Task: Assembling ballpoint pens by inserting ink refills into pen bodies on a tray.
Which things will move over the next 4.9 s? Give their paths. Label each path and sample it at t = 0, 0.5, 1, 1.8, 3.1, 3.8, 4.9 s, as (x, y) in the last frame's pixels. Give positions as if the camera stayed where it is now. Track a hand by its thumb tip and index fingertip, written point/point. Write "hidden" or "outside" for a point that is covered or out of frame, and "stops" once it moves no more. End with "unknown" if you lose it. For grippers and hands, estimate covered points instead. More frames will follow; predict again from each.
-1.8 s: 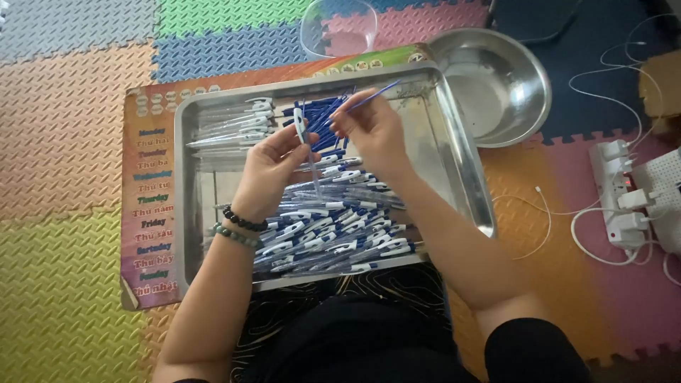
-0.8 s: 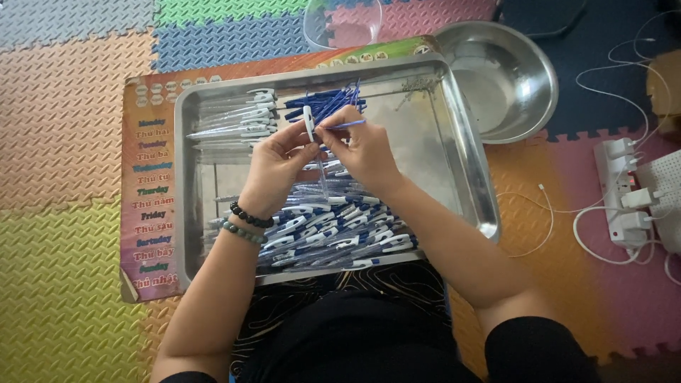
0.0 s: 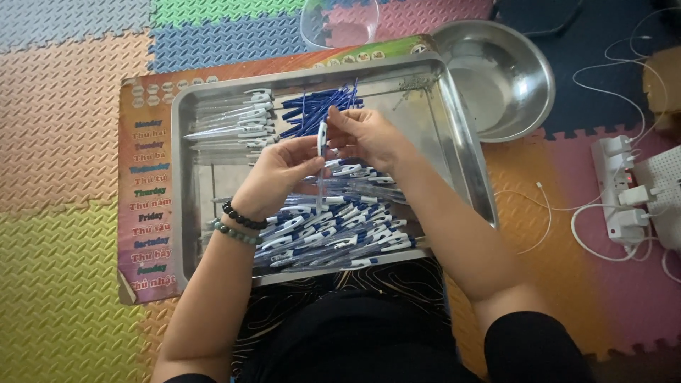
clear pen body with white clip: (320, 165) (326, 174) (324, 175) (294, 165) (254, 141) (237, 155) (230, 140)
clear pen body with white clip: hidden hidden hidden hidden (304, 160) (300, 164) (227, 150)
blue ink refill: hidden hidden hidden (327, 129) (438, 68) (439, 61) (360, 94)
left hand: (319, 163)/(322, 140) (324, 172)/(332, 151) (322, 166)/(324, 129) (299, 145)/(311, 134) (280, 137)/(285, 126) (316, 161)/(310, 158) (243, 153)/(233, 148)
right hand: (329, 108)/(327, 124) (344, 105)/(335, 109) (350, 102)/(344, 98) (342, 114)/(331, 112) (429, 69)/(433, 71) (428, 65)/(433, 62) (347, 102)/(348, 102)

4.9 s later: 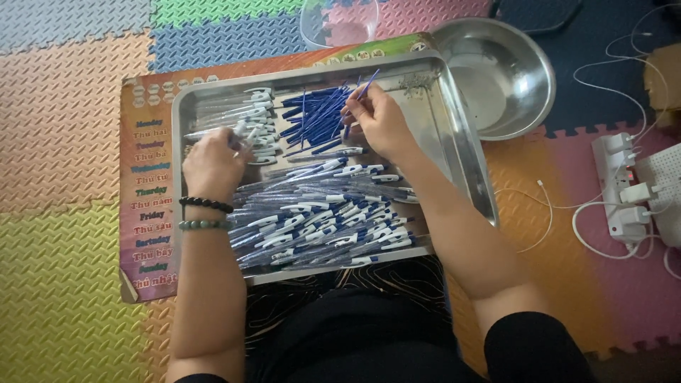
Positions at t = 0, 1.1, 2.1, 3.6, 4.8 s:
clear pen body with white clip: (229, 149) (311, 145) (312, 146) (312, 159) (307, 169)
blue ink refill: (362, 93) (362, 104) (351, 114) hidden hidden
left hand: (245, 152)/(235, 147) (307, 144)/(312, 129) (309, 144)/(316, 130) (315, 151)/(320, 134) (313, 154)/(312, 127)
right hand: (348, 100)/(349, 101) (338, 112)/(341, 109) (319, 130)/(329, 122) (341, 104)/(359, 97) (343, 102)/(341, 98)

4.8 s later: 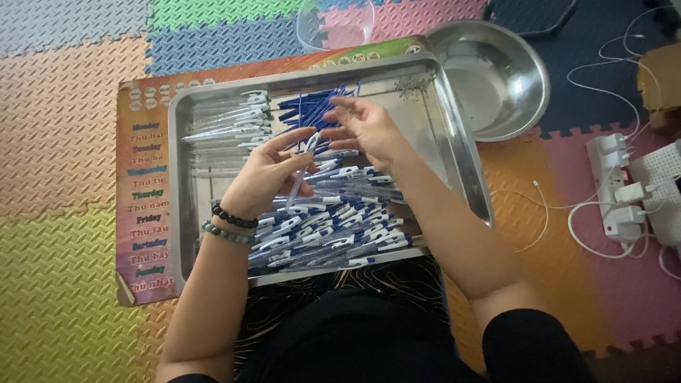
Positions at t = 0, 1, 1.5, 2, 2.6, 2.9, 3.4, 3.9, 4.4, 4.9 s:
clear pen body with white clip: (302, 171) (277, 157) (237, 132) (228, 136) hidden hidden hidden hidden hidden hidden
clear pen body with white clip: hidden hidden (320, 156) (320, 156) (312, 156) (306, 132) (324, 128) (315, 161) (309, 154) (308, 154)
blue ink refill: hidden (320, 127) (360, 97) (438, 68) (448, 65) (451, 56) (362, 78) (337, 93) (350, 109) (344, 121)
left hand: (308, 156)/(308, 129) (281, 136)/(292, 132) (253, 127)/(236, 94) (234, 144)/(247, 127) (306, 158)/(311, 159) (304, 159)/(309, 123) (309, 158)/(318, 123) (311, 162)/(321, 135) (304, 150)/(309, 120) (304, 149)/(309, 121)
right hand: (337, 104)/(336, 100) (334, 112)/(322, 116) (363, 91)/(362, 93) (427, 66)/(429, 68) (437, 63)/(437, 66) (441, 57)/(434, 58) (342, 101)/(339, 101) (329, 123)/(326, 115) (325, 127)/(326, 119) (315, 136)/(325, 126)

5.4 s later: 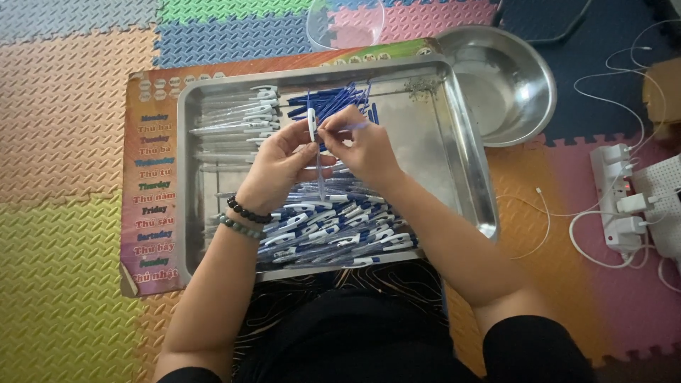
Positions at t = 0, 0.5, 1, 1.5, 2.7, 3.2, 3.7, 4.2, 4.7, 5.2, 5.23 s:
clear pen body with white clip: (317, 153) (311, 155) (323, 170) (322, 168) (323, 170) (323, 164) (322, 166) (319, 166) (320, 163) (314, 163) (313, 164)
dark blue pen plunger: hidden hidden hidden hidden (342, 127) (340, 121) (342, 126) (341, 125) (339, 125) (361, 100) (361, 99)
left hand: (314, 146)/(316, 121) (309, 146)/(313, 125) (322, 165)/(331, 143) (320, 164)/(329, 141) (320, 167)/(330, 141) (320, 162)/(330, 140) (320, 164)/(330, 141) (319, 162)/(329, 139) (317, 162)/(327, 136) (313, 156)/(321, 124) (312, 156)/(320, 125)
right hand: (320, 138)/(328, 129) (336, 114)/(341, 118) (335, 116)/(340, 127) (334, 116)/(341, 127) (342, 110)/(346, 123) (340, 113)/(335, 117) (346, 112)/(337, 114) (342, 115)/(341, 122) (343, 114)/(340, 120) (373, 89)/(369, 95) (374, 88)/(370, 95)

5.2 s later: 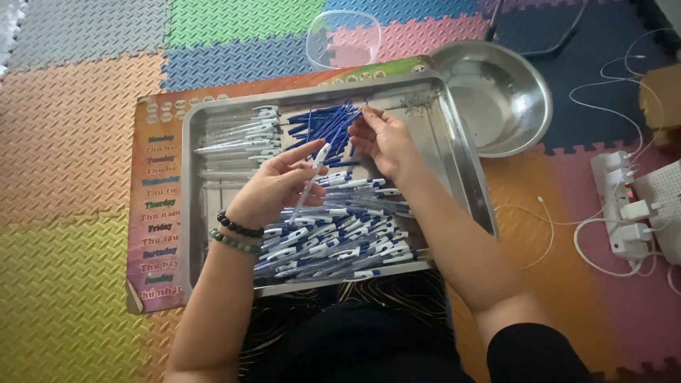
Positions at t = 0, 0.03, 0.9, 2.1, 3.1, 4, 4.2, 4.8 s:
clear pen body with white clip: (311, 179) (310, 180) (305, 184) (234, 142) (239, 157) stops
clear pen body with white clip: hidden hidden hidden (314, 180) (315, 182) (302, 158) (304, 153) (321, 168)
blue ink refill: hidden hidden (330, 148) (395, 105) (394, 97) (367, 111) (366, 116) (353, 135)
left hand: (310, 172)/(317, 141) (309, 172)/(317, 142) (306, 170)/(313, 140) (242, 138)/(241, 131) (324, 183)/(325, 177) (309, 150)/(303, 134) (304, 152)/(298, 127) (319, 165)/(319, 140)
right hand: (368, 106)/(364, 112) (368, 106)/(365, 112) (339, 133)/(335, 136) (416, 93)/(414, 100) (397, 93)/(397, 97) (368, 110)/(366, 110) (347, 126)/(349, 115) (327, 148)/(336, 137)

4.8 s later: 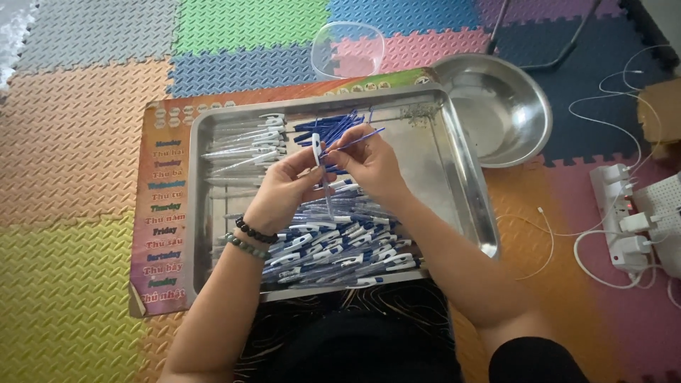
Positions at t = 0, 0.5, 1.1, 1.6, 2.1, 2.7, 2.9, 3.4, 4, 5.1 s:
clear pen body with white clip: (322, 173) (322, 173) (320, 179) (331, 188) (333, 194) (330, 195) (327, 194) (312, 186) (300, 179) (242, 158)
blue ink refill: hidden hidden hidden hidden hidden hidden (339, 150) (337, 154) (348, 144) (451, 96)
left hand: (321, 170)/(322, 145) (321, 171)/(320, 144) (317, 173)/(317, 148) (331, 184)/(336, 159) (332, 192)/(341, 165) (327, 190)/(334, 156) (326, 187)/(331, 150) (312, 169)/(322, 160) (302, 163)/(313, 156) (266, 162)/(267, 150)
right hand: (329, 154)/(339, 143) (326, 160)/(338, 147) (337, 145)/(353, 124) (334, 136)/(338, 149) (360, 121)/(351, 126) (373, 117)/(358, 132) (345, 144)/(337, 149) (347, 144)/(333, 149) (354, 137)/(343, 140) (443, 92)/(440, 94)

